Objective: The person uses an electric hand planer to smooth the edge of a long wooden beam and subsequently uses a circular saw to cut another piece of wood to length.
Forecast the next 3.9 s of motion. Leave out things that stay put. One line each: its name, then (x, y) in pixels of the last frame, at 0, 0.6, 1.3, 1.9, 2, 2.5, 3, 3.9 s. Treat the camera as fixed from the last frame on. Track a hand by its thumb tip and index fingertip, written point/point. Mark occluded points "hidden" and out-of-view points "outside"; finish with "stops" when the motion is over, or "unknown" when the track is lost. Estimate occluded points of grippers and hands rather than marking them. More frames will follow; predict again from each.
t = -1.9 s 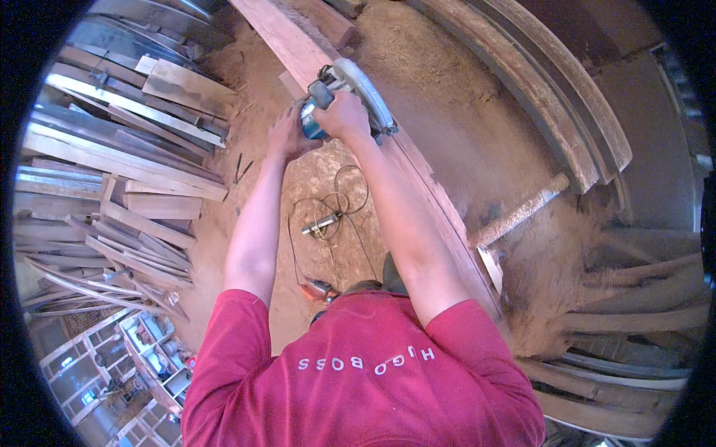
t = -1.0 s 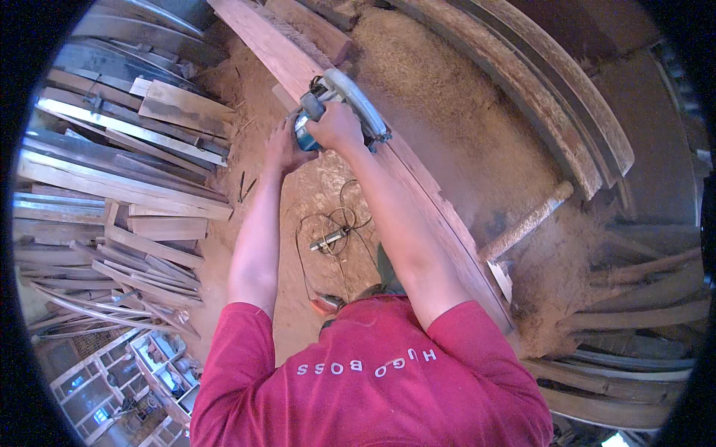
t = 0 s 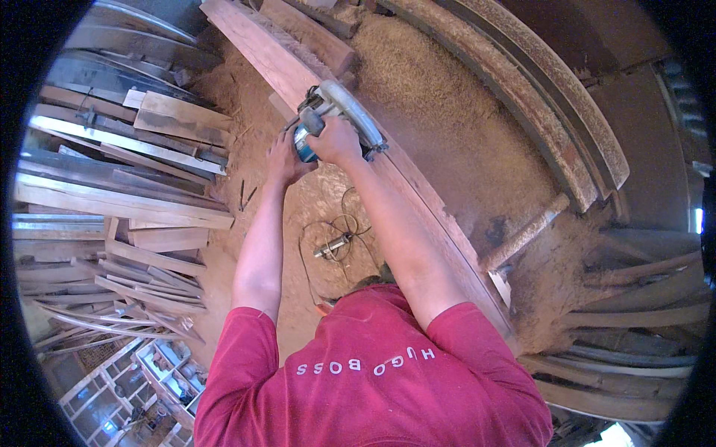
teal and silver circular saw: (335, 121) (325, 115) (314, 108) (309, 101) (308, 100) (301, 93) (295, 87) (287, 79)
left hand: (314, 165)/(297, 124) (305, 160)/(290, 120) (293, 148)/(276, 111) (287, 142)/(270, 106) (286, 142)/(269, 105) (280, 135)/(263, 100) (275, 128)/(260, 96) (269, 118)/(255, 87)
right hand: (309, 137)/(319, 129) (300, 130)/(311, 124) (286, 120)/(295, 114) (280, 113)/(291, 105) (278, 111)/(290, 104) (273, 103)/(284, 99) (267, 96)/(279, 91) (260, 87)/(271, 83)

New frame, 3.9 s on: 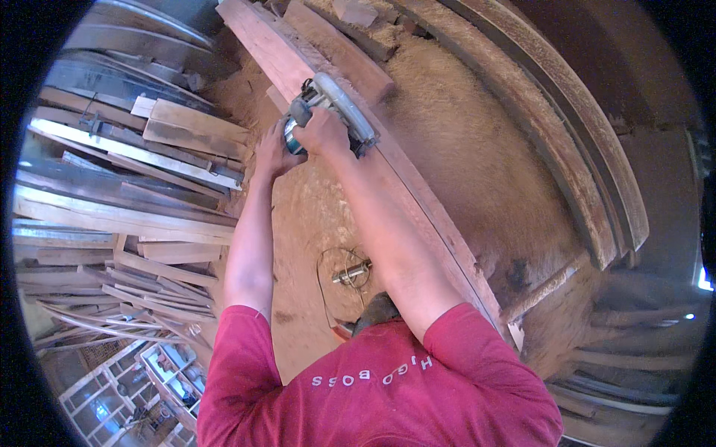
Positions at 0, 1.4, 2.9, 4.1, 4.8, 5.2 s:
teal and silver circular saw: (327, 114) (312, 97) (298, 81) (289, 71) stops
left hand: (304, 157)/(287, 117) (295, 135)/(280, 97) (276, 120)/(265, 87) (269, 110)/(259, 77) (278, 103)/(262, 77) (279, 98)/(264, 75)
right hand: (297, 126)/(310, 119) (286, 103)/(297, 100) (266, 90)/(280, 85) (261, 78)/(274, 74) (269, 76)/(282, 71) (274, 73)/(286, 68)

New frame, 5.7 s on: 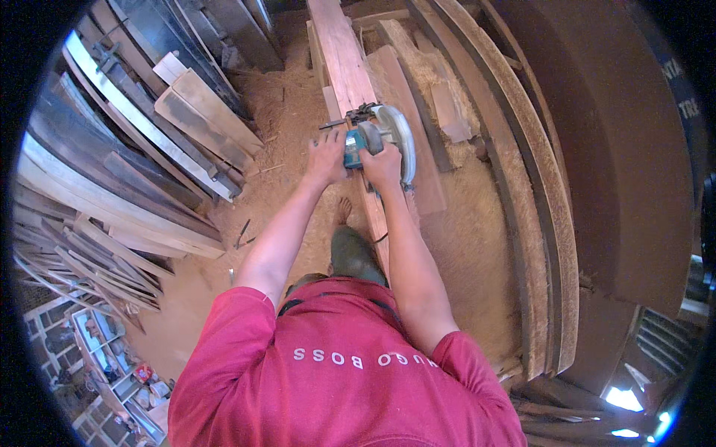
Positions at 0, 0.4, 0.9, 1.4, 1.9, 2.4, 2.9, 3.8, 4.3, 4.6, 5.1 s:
teal and silver circular saw: (379, 143) (378, 135) (375, 128) (370, 120) (367, 112) (365, 105) (363, 98) (358, 87) (356, 81) (354, 77) (351, 70)
left hand: (348, 170)/(345, 132) (346, 163)/(340, 123) (343, 153)/(341, 113) (341, 145)/(336, 106) (339, 139)/(334, 99) (335, 131)/(330, 94) (335, 125)/(329, 86) (330, 113)/(325, 76) (328, 107)/(324, 70) (325, 103)/(323, 66) (321, 95)/(319, 60)
right hand: (362, 149)/(373, 146) (360, 140)/(370, 139) (356, 131)/(364, 130) (351, 122)/(360, 121) (347, 113)/(357, 112) (342, 105)/(353, 105) (342, 97)/(351, 97) (336, 84)/(345, 85) (334, 77)/(343, 77) (331, 72)/(341, 73) (328, 64)/(336, 67)

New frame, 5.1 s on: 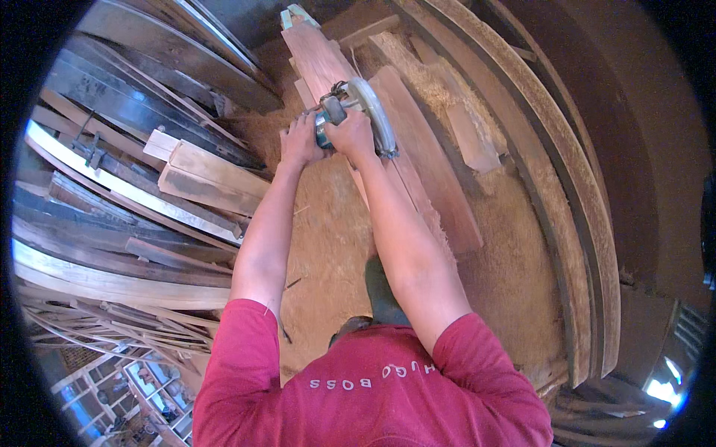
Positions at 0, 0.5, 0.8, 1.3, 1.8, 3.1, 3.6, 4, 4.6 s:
teal and silver circular saw: (355, 116) (352, 109) (348, 104) (343, 95) (340, 89) (330, 71) (326, 64) (324, 58) (322, 56)
left hand: (328, 151)/(315, 110) (325, 142)/(312, 106) (323, 137)/(310, 101) (319, 128)/(305, 93) (316, 123)/(304, 85) (304, 104)/(296, 69) (301, 98)/(294, 62) (300, 90)/(291, 56) (299, 87)/(289, 54)
right hand: (325, 121)/(336, 119) (323, 115)/(335, 109) (322, 109)/(333, 104) (317, 100)/(329, 99) (313, 90)/(327, 87) (300, 69)/(315, 69) (296, 62)/(312, 61) (294, 57)/(310, 56) (291, 54)/(305, 56)

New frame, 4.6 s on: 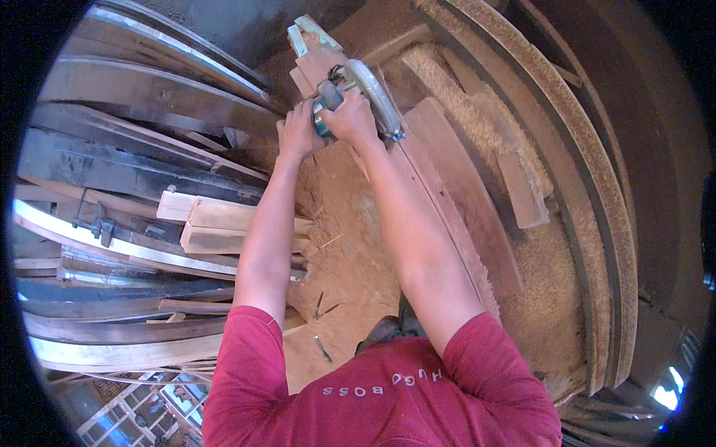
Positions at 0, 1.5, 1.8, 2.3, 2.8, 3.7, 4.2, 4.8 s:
teal and silver circular saw: (357, 103) (336, 82) (334, 78) (329, 73) (326, 67) (320, 67) (318, 60) (315, 55)
left hand: (332, 140)/(312, 98) (310, 124)/(297, 84) (310, 117)/(297, 81) (304, 110)/(291, 75) (300, 100)/(288, 70) (293, 96)/(280, 73) (288, 90)/(277, 67) (279, 82)/(269, 65)
right hand: (321, 108)/(336, 104) (305, 90)/(317, 89) (303, 84)/(316, 83) (297, 77)/(310, 78) (291, 71)/(306, 71) (286, 66)/(296, 69) (286, 61)/(296, 61) (284, 54)/(293, 54)

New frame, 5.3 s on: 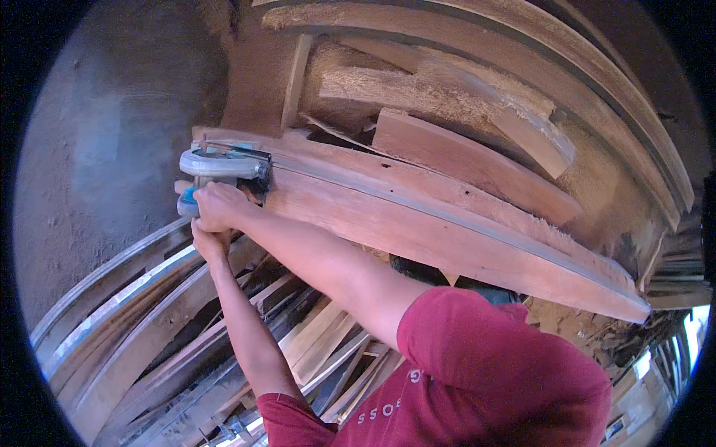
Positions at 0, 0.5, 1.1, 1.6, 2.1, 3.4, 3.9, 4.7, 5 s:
teal and silver circular saw: (219, 177) (344, 219) (562, 431) (481, 418) hidden (577, 360) (577, 335) (577, 328) (577, 328)
left hand: (216, 218)/(205, 215) (334, 251)/(282, 235) (509, 266)/(503, 234) (588, 325)/(589, 314) (635, 326)/(637, 316) (648, 306)/(652, 297) (648, 311)/(654, 300) (636, 326)/(644, 316) (578, 353)/(579, 345)
right hand: (204, 221)/(207, 205) (349, 277)/(338, 237) (541, 423)/(551, 423) (471, 414)/(469, 416) (510, 379)/(501, 384) (574, 350)/(577, 352) (572, 322)/(576, 322) (567, 339)/(567, 336) (561, 356)/(560, 356)

